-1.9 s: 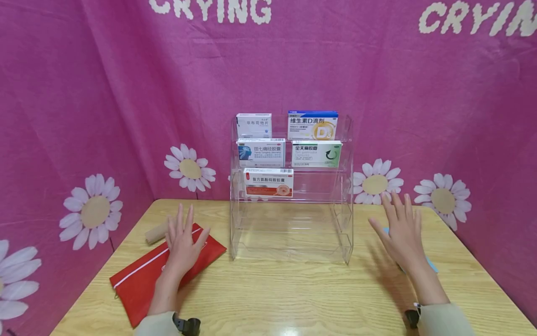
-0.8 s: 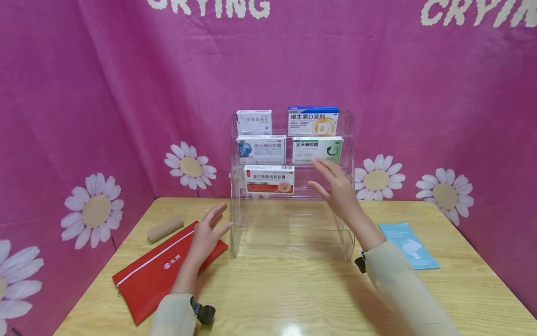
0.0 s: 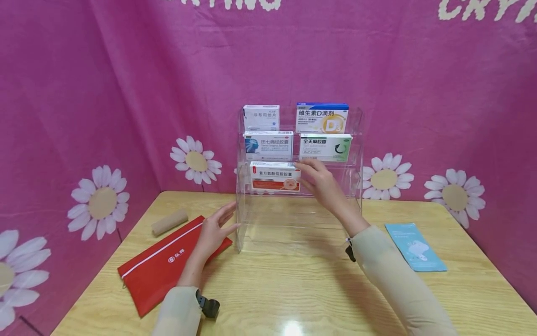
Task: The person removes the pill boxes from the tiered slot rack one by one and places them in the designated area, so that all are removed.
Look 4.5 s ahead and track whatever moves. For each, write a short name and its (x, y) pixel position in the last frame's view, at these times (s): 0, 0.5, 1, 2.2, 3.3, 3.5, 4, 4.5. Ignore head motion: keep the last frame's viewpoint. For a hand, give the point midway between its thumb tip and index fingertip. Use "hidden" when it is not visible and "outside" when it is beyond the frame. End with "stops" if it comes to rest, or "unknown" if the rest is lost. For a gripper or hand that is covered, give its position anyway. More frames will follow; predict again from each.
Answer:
red and white medicine box: (276, 177) (276, 177) (276, 175) (271, 230) (264, 270) (263, 273) stops
right hand: (297, 172) (298, 172) (300, 172) (300, 225) (290, 256) (289, 258) stops

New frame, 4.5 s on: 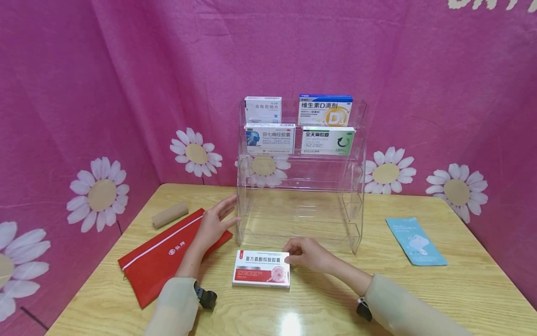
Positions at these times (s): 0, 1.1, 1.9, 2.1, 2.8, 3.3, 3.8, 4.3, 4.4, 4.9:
green and white medicine box: (327, 141) (327, 141) (327, 141) (327, 141) (327, 142) (327, 143) (330, 134) (330, 128) (330, 130) (329, 154)
right hand: (287, 254) (297, 229) (333, 156) (339, 147) (343, 138) (344, 137) (349, 129) (351, 127) (353, 129) (353, 157)

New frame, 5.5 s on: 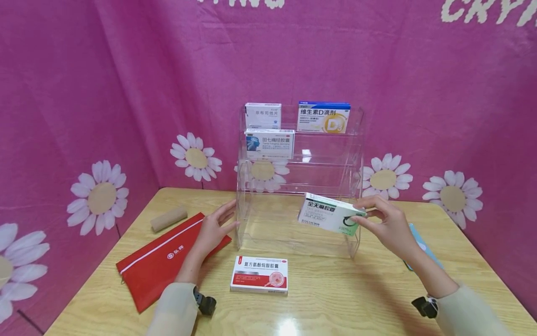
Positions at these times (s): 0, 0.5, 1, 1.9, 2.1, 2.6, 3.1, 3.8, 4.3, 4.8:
green and white medicine box: (331, 215) (332, 254) (331, 276) stops
right hand: (353, 212) (352, 248) (348, 266) (343, 264) (342, 262) (342, 264) (342, 264) (339, 226) (329, 178) (307, 148)

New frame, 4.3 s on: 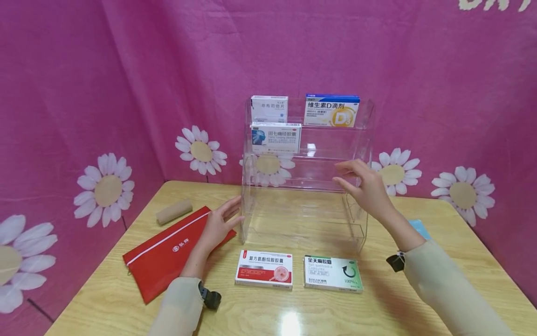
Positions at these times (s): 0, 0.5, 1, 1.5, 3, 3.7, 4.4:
white medicine box with blue head picture: (276, 138) (276, 138) (276, 138) (275, 140) (302, 140) (284, 235) (267, 303)
right hand: (336, 174) (313, 143) (301, 135) (299, 136) (330, 142) (318, 231) (299, 289)

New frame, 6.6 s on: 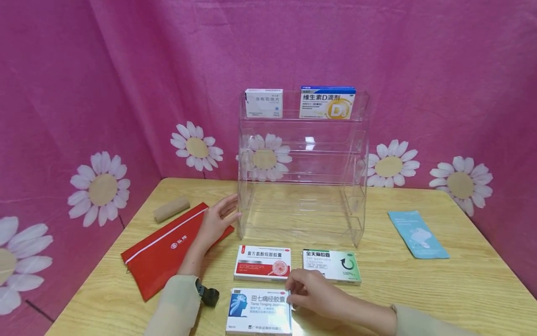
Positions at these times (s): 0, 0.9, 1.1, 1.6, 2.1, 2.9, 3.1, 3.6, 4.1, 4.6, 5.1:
blue, white and yellow vitamin D box: (327, 103) (327, 103) (327, 103) (327, 103) (327, 105) (326, 101) (327, 90) (339, 97) (343, 156) (341, 231) (342, 290)
right hand: (288, 290) (325, 180) (334, 153) (349, 103) (345, 96) (345, 94) (348, 87) (362, 100) (373, 160) (370, 228) (365, 278)

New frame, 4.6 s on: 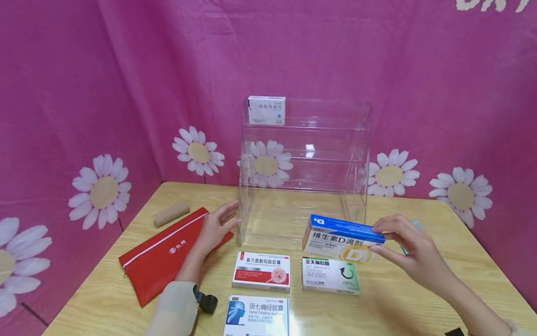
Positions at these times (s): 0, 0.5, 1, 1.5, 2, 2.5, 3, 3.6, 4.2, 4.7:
blue, white and yellow vitamin D box: (341, 239) (341, 299) (340, 320) stops
right hand: (370, 237) (365, 287) (363, 303) (360, 304) (356, 304) (355, 302) (356, 296) (354, 254) (337, 178) (313, 135)

